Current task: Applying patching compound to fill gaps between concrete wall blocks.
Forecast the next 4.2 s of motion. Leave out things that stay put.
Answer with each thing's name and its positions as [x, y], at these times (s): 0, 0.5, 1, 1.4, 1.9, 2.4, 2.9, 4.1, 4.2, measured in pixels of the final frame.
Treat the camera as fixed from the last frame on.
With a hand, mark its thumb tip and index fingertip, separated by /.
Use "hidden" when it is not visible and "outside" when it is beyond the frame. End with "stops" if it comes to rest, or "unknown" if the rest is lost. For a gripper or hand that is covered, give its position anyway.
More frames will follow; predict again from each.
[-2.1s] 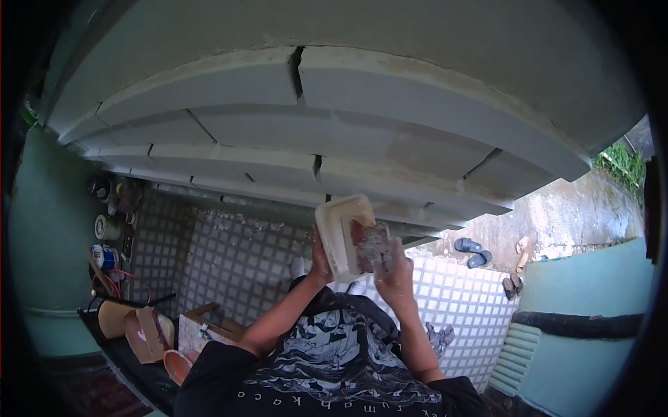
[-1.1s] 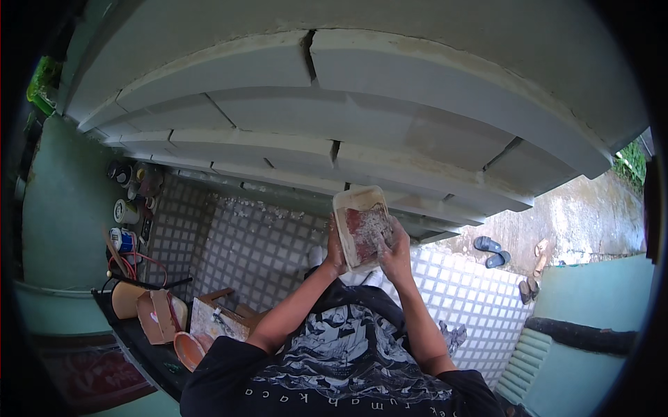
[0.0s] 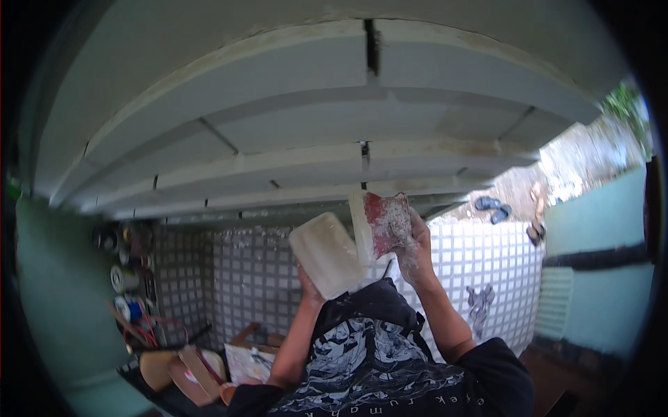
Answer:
cream rectangular plastic tub: [327, 255] [270, 264] [279, 255] [281, 251] [290, 253] [280, 257] [276, 259] hidden hidden
red putty scraper: [384, 224] [384, 236] [457, 135] [469, 143] [447, 133] [430, 125] [407, 127] [494, 158] [497, 159]
left hand: [299, 259]/[319, 238] [248, 254]/[271, 243] [252, 246]/[277, 234] [256, 242]/[281, 228] [259, 244]/[285, 231] [253, 250]/[274, 238] [249, 254]/[266, 239] unknown
right hand: [394, 226]/[392, 208] [381, 249]/[399, 238] [447, 151]/[465, 138] [456, 158]/[477, 145] [429, 151]/[445, 127] [422, 152]/[428, 127] [399, 155]/[399, 136] [487, 162]/[492, 159] [494, 158]/[498, 157]

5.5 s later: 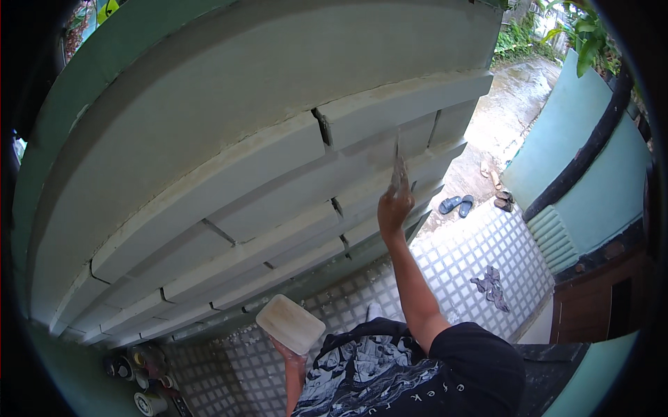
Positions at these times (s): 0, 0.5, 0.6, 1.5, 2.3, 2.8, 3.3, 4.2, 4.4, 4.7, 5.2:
red putty scraper: [399, 167] [370, 179] [376, 184] [349, 189] [357, 159] [401, 175] [396, 160] [414, 159] [381, 157] [417, 156] [437, 151]
right hand: [388, 184]/[394, 164] [380, 193]/[364, 182] [383, 196]/[368, 187] [360, 201]/[356, 185] [348, 182]/[351, 164] [388, 195]/[390, 172] [382, 183]/[385, 164] [405, 177]/[412, 160] [381, 184]/[383, 168] [410, 173]/[419, 159] [430, 166]/[438, 148]

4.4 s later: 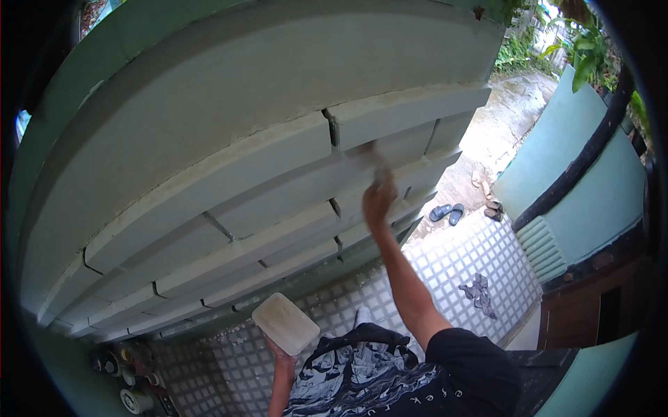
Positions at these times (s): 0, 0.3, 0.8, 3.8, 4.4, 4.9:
red putty scraper: [377, 161] [411, 160] [431, 157] [392, 185] [368, 184] [355, 189]
right hand: [376, 186]/[379, 170] [404, 177]/[414, 164] [423, 171]/[432, 154] [387, 201]/[389, 188] [364, 208]/[368, 192] [366, 209]/[364, 198]

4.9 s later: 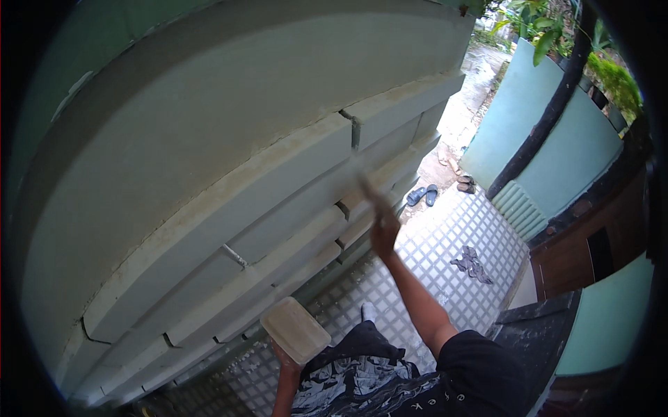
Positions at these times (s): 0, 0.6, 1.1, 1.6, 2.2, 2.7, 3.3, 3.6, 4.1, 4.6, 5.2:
cream rectangular plastic tub: hidden hidden [349, 265] [365, 258] [375, 256] [360, 265] [347, 284] [336, 300] [322, 334] [297, 346] [298, 337]
red putty scraper: [366, 188] [357, 191] [388, 252] [385, 239] [374, 250] [371, 259] [358, 278] [345, 300] [351, 309] [389, 185] [390, 170]
right hand: [381, 205]/[376, 195] [362, 208]/[361, 197] [394, 257]/[395, 244] [387, 247]/[387, 234] [382, 259]/[382, 240] [380, 266]/[377, 252] [369, 283]/[364, 268] [356, 304]/[350, 282] [359, 307]/[355, 290] [385, 195]/[392, 180] [383, 186]/[385, 174]

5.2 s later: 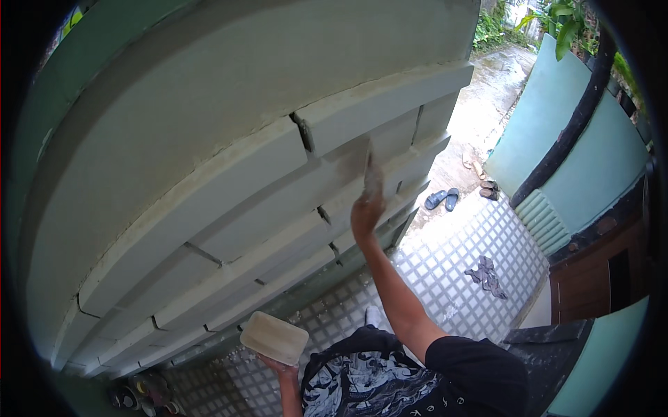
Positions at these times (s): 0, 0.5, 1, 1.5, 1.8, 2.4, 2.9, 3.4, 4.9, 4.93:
cream rectangular plastic tub: [274, 338] [285, 328] [287, 325] [280, 335] [277, 340] [274, 346] hidden hidden hidden hidden
red putty scraper: [373, 174] [368, 184] [402, 173] [399, 167] [398, 159] [386, 173] [381, 173] [392, 164] [399, 161] [403, 158]
left hand: [252, 350]/[257, 328] [262, 340]/[268, 319] [266, 338]/[273, 316] [258, 348]/[265, 327] [254, 353]/[262, 331] [249, 359]/[257, 336] unknown
right hand: [364, 192]/[367, 179] [379, 201]/[376, 193] [406, 170]/[410, 167] [399, 161]/[402, 154] [401, 155]/[401, 149] [387, 163]/[390, 160] [380, 167]/[383, 162] [394, 162]/[394, 159] [409, 156]/[407, 154] [405, 153]/[401, 152]

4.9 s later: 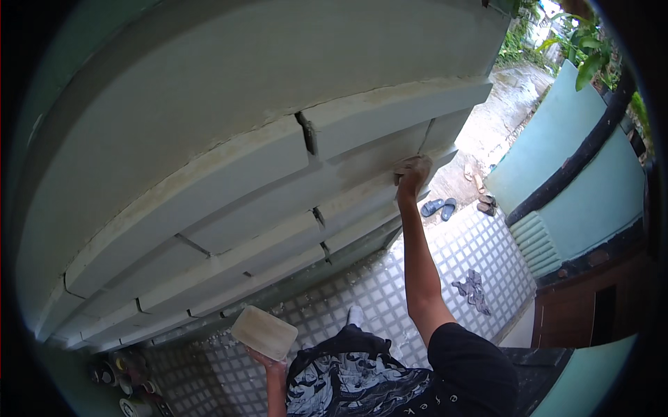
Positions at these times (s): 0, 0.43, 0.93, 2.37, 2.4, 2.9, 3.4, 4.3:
red putty scraper: [411, 168] [395, 173] [386, 180] [353, 166] [341, 169] [376, 183] [353, 188] [314, 212]
right hand: [414, 162]/[411, 161] [405, 172]/[406, 165] [393, 181]/[401, 169] [341, 198]/[345, 181] [330, 200]/[335, 183] [369, 204]/[379, 183] [347, 212]/[352, 195] [323, 230]/[319, 210]

